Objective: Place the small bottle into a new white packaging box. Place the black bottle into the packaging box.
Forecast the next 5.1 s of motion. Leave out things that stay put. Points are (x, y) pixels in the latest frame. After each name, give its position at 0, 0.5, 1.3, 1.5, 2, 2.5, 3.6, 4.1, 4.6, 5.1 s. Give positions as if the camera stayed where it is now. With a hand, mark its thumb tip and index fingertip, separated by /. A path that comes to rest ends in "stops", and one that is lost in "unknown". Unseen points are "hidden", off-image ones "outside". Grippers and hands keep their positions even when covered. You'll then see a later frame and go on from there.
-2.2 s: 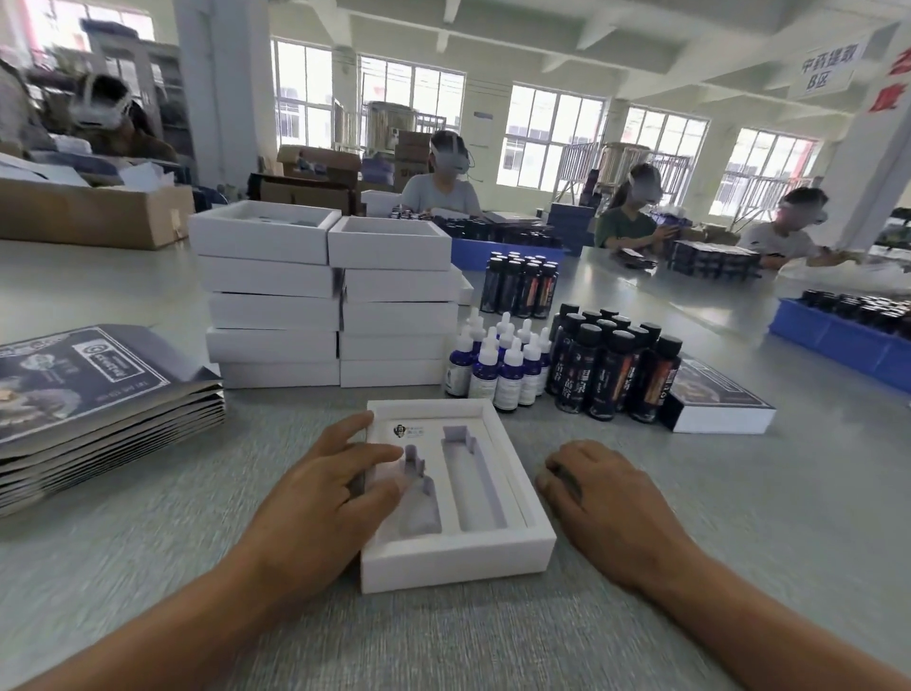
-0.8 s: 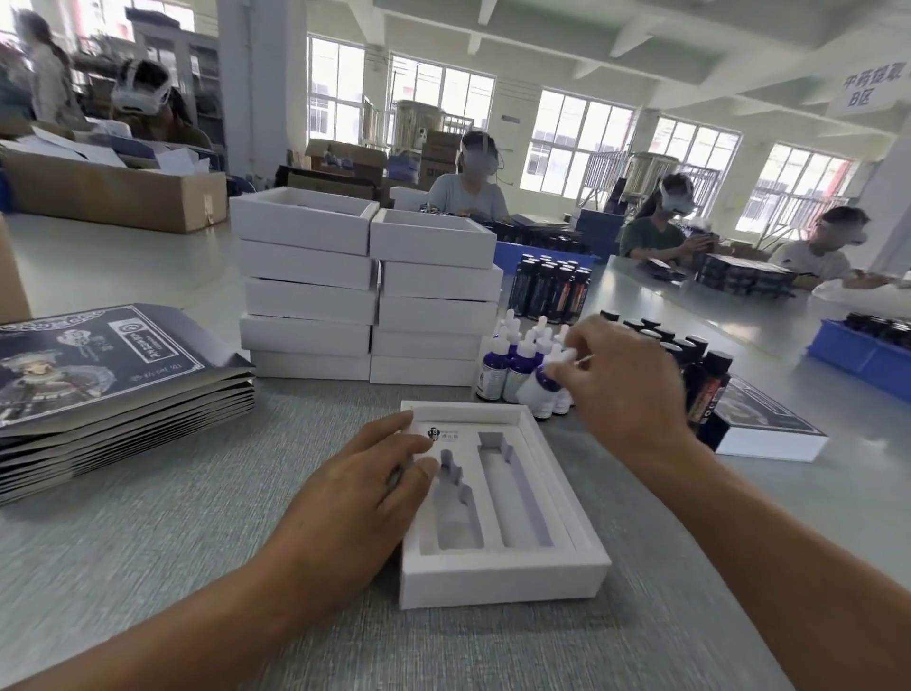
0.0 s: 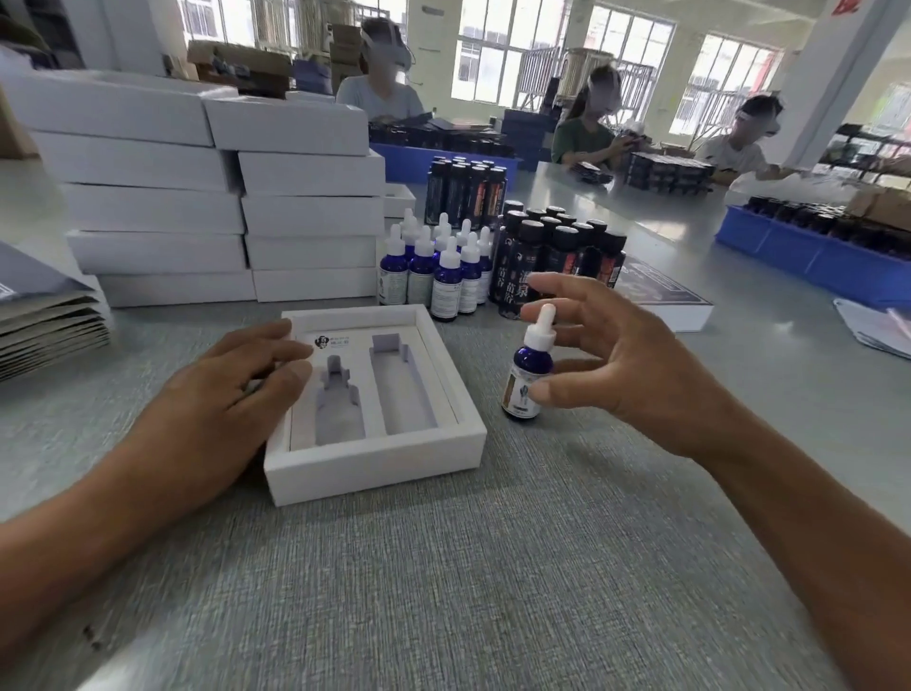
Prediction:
small blue dropper bottle: (528, 370) (517, 363) (386, 412) (381, 438) (364, 440) (366, 443) (382, 451) stops
tall black bottle: (608, 262) (608, 262) (608, 262) (608, 262) (608, 262) (608, 262) (599, 279) (581, 378) (560, 396) (545, 401)
left hand: (310, 366)/(319, 352) (297, 366)/(317, 351) (330, 379)/(348, 382) (329, 380)/(349, 377) (328, 382)/(350, 375) (328, 382)/(351, 374) (364, 424)/(393, 388) (364, 435)/(395, 397) stops
right hand: (528, 393)/(527, 287) (517, 398)/(509, 345) (353, 397)/(365, 363) (352, 405)/(374, 415) (342, 488)/(340, 400) (349, 479)/(332, 417) (585, 271)/(608, 259) (529, 346)/(561, 354) (574, 430)/(592, 358) (565, 441)/(570, 409)

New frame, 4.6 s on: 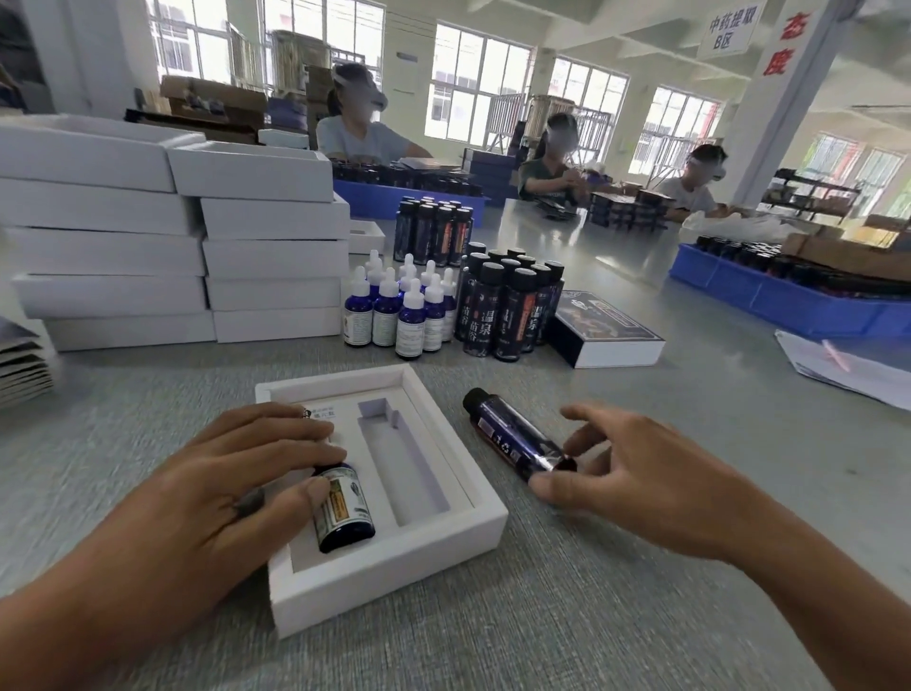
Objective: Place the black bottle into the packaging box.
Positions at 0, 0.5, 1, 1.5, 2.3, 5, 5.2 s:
tall black bottle: (518, 437) (505, 443) (503, 458) (502, 419) (339, 467) (469, 495) (469, 495)
right hand: (529, 473)/(549, 397) (520, 485)/(529, 449) (507, 523)/(511, 442) (530, 488)/(527, 404) (383, 512)/(387, 473) unknown

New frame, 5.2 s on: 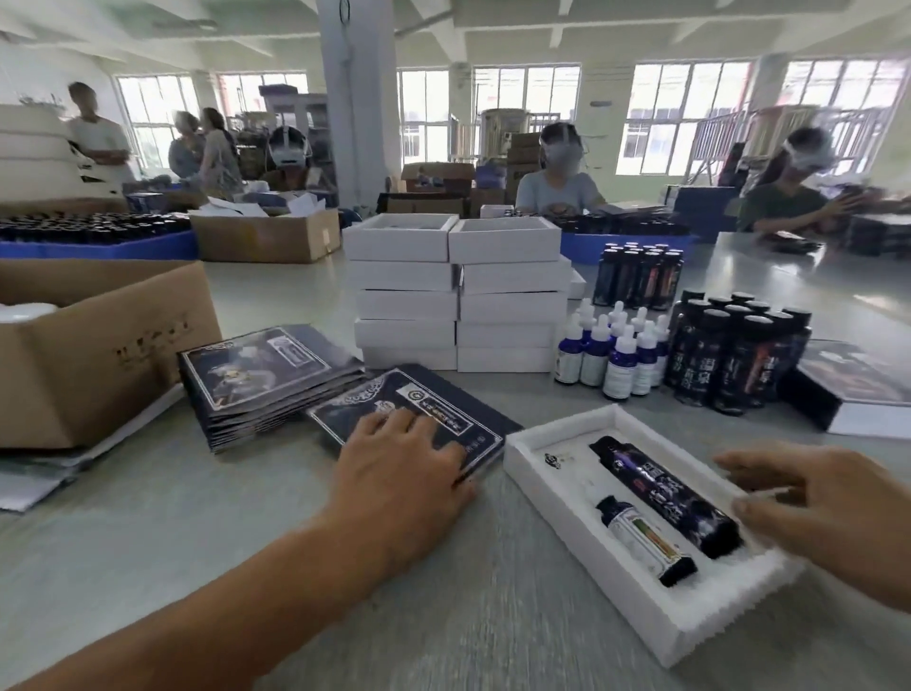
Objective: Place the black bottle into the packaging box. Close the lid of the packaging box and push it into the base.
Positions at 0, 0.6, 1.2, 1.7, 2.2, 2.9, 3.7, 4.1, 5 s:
white packaging tray: hidden (679, 524) (678, 518) (678, 508) (656, 555) (667, 559) (653, 519) (660, 499) (643, 490)
dark blue illustrated box sleeve: hidden (471, 442) (457, 423) (452, 432) (468, 445) (480, 453) (508, 465) (518, 461) (526, 460)

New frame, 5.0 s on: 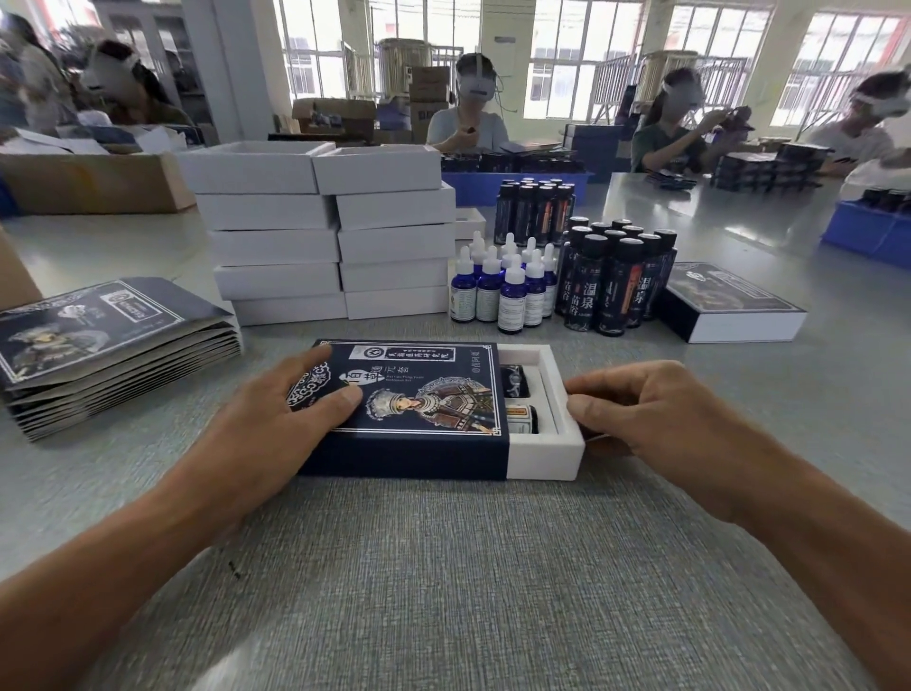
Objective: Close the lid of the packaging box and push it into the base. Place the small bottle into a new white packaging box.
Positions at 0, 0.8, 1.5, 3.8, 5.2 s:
white packaging tray: (530, 413) (517, 425) hidden hidden (751, 295)
dark blue illustrated box sleeve: (410, 399) (415, 408) (427, 408) hidden (727, 267)
small blue dropper bottle: (511, 299) (511, 299) (511, 299) (511, 299) (505, 318)
left hand: (356, 381)/(330, 331) (363, 386)/(345, 338) (380, 394)/(351, 340) unknown
right hand: (566, 404)/(553, 386) (532, 420)/(511, 407) (516, 410)/(501, 419) unknown

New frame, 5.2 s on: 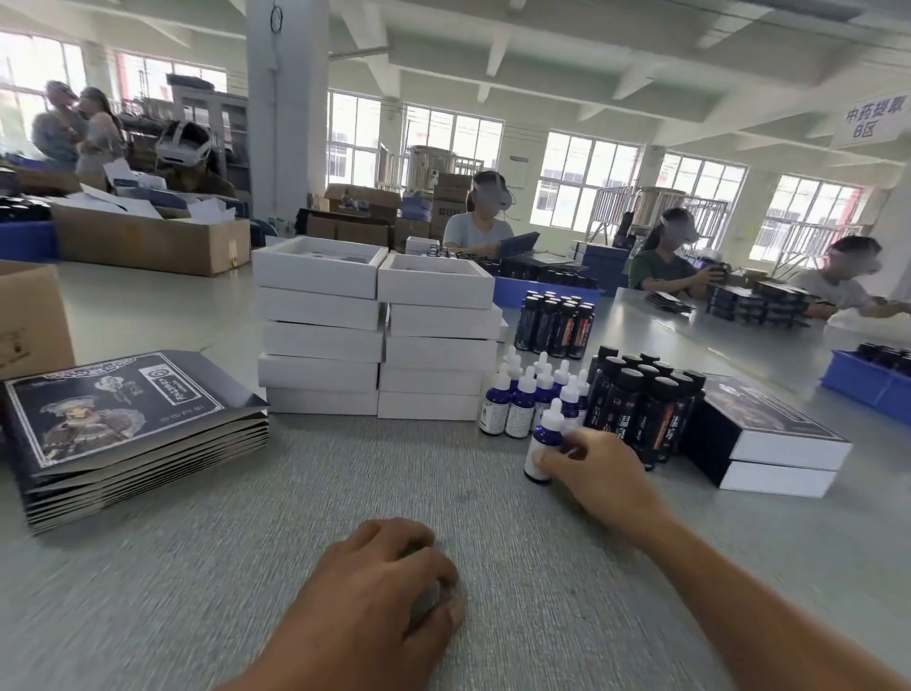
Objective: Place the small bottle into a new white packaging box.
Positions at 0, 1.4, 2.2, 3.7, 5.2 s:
small blue dropper bottle: (544, 445) (603, 460) (503, 502) (431, 552) (458, 571)
white packaging tray: (436, 279) (488, 405) (474, 552) stops
left hand: (466, 612)/(468, 565) (476, 541)/(533, 481) (453, 479)/(457, 427) (382, 486)/(381, 454) (460, 571)/(484, 527)
right hand: (535, 449)/(543, 457) (578, 475)/(578, 465) (517, 531)/(473, 488) (430, 593)/(416, 506) (634, 470)/(638, 464)

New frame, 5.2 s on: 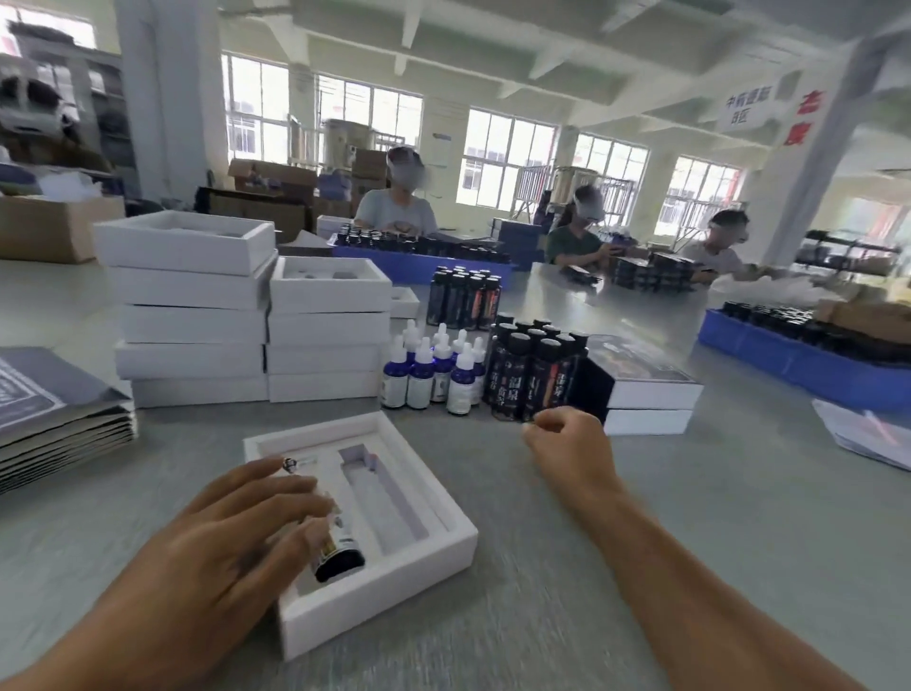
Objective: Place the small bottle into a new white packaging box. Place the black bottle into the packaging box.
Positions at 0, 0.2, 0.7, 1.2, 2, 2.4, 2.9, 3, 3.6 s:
tall black bottle: (541, 379) (543, 380) (534, 396) (545, 432) (402, 447) (387, 480) (387, 482) (389, 480) (394, 481)
right hand: (522, 427)/(527, 421) (532, 407)/(554, 412) (525, 417)/(529, 421) (524, 485)/(537, 441) (389, 451)/(387, 419) (350, 488)/(379, 468) (339, 516)/(375, 485) (340, 517)/(381, 490) (370, 511)/(376, 453)

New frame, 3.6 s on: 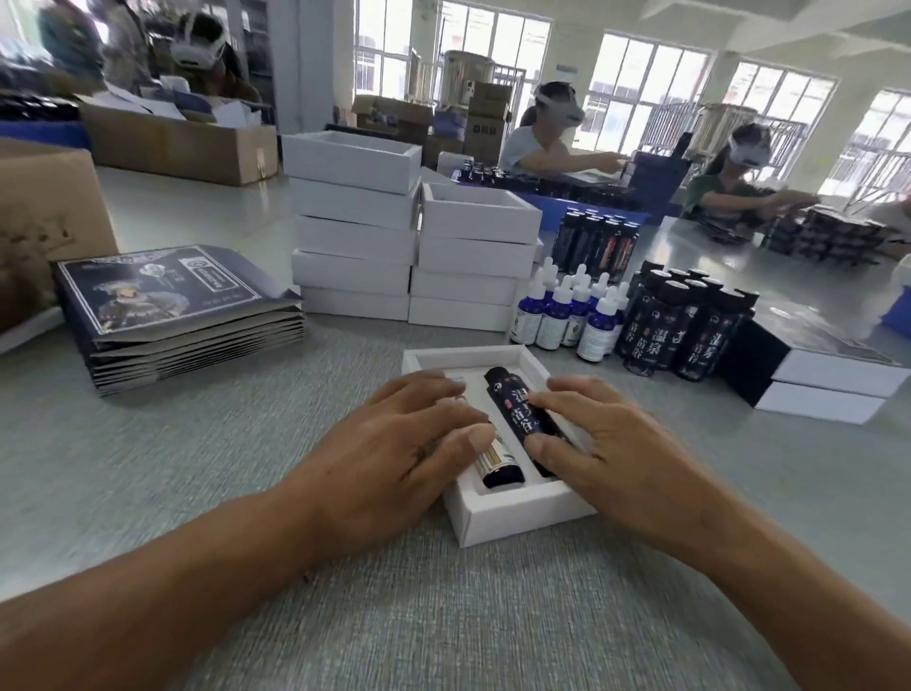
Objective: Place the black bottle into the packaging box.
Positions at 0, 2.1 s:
tall black bottle: (524, 415) (561, 405)

